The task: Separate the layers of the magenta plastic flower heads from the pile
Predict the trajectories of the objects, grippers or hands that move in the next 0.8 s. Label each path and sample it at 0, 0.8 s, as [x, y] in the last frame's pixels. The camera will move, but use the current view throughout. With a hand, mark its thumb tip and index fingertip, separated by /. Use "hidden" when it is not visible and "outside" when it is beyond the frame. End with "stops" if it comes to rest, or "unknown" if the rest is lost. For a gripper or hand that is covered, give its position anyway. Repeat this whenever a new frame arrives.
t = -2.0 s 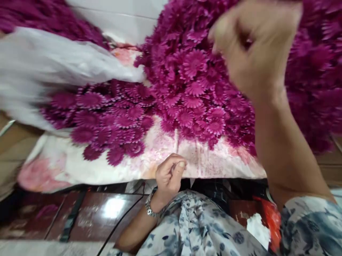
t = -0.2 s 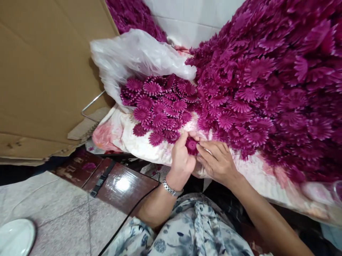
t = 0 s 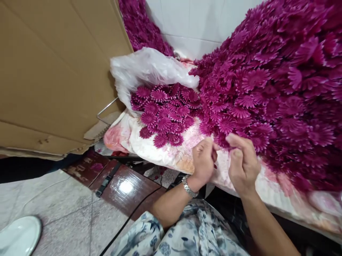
left hand: [210, 136]/[219, 150] [274, 172]/[273, 151]
right hand: [231, 152]/[227, 136] [282, 175]/[269, 145]

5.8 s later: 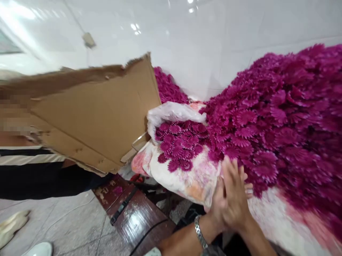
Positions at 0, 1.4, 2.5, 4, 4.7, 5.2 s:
stacked magenta flower head: hidden [254, 199] [258, 208] [254, 207] [251, 209] [255, 219]
right hand: [219, 201]/[223, 166] [257, 210]/[260, 204] [264, 209]/[261, 209] [258, 216]/[258, 206] [258, 217]/[258, 219] [263, 217]/[262, 226]

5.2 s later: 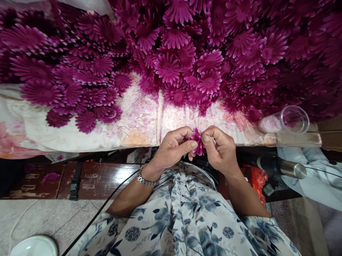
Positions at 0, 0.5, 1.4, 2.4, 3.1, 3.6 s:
stacked magenta flower head: [197, 142] [196, 146] [194, 132] [198, 132] [198, 128] [200, 131]
magenta petal layer: hidden [208, 135] [202, 131] [218, 129] hidden hidden
left hand: [201, 144]/[194, 146] [197, 146]/[194, 149] [201, 134]/[204, 137] [197, 134]/[196, 138] [195, 130]/[192, 108] [198, 120]/[205, 123]
right hand: [204, 137]/[203, 144] [219, 126]/[217, 135] [208, 132]/[205, 137] [228, 124]/[225, 119] [231, 117]/[237, 100] [202, 132]/[200, 136]

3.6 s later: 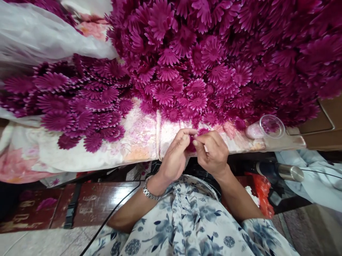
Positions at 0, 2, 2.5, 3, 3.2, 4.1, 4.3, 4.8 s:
stacked magenta flower head: [192, 143] hidden hidden hidden [212, 131] [192, 134] [191, 134] hidden
left hand: [189, 134]/[196, 135] [177, 105]/[202, 79] unknown
right hand: [194, 143]/[193, 147] [202, 153]/[207, 90] [202, 140]/[210, 88] unknown

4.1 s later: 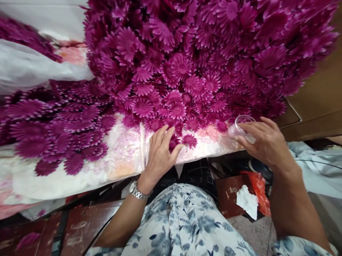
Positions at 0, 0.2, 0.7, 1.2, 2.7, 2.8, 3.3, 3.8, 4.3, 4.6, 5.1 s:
stacked magenta flower head: [174, 143] [167, 144] hidden hidden hidden hidden hidden hidden [178, 147] [177, 151] [171, 154]
left hand: [180, 144]/[174, 128] [147, 141]/[157, 124] [124, 131]/[156, 117] unknown
right hand: [238, 136]/[239, 128] [252, 138]/[246, 128] [164, 164]/[151, 151] [110, 160]/[119, 110] [136, 153]/[147, 120] [143, 144]/[150, 115] [136, 147]/[143, 115] [148, 140]/[155, 111] [181, 150]/[180, 144] [183, 151]/[186, 150] [176, 160]/[177, 148]

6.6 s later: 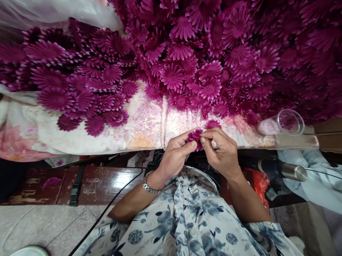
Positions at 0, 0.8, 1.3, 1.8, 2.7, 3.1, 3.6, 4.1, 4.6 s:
stacked magenta flower head: [196, 139] [192, 135] [192, 136] [184, 134] [193, 137] [193, 138] [191, 140] [189, 136] [195, 139]
left hand: [202, 142]/[203, 132] [193, 135]/[195, 135] [195, 142]/[194, 140] [184, 132]/[181, 133] [193, 135]/[193, 134] [197, 140]/[192, 141] [195, 137]/[191, 140] [191, 134]/[184, 135] [196, 138]/[194, 138]
right hand: [203, 139]/[199, 140] [199, 142]/[192, 141] [198, 141]/[198, 143] [230, 125]/[230, 125] [199, 139]/[198, 142] [200, 140]/[198, 143] [202, 141]/[197, 144] [218, 134]/[217, 138] [218, 133]/[210, 133]

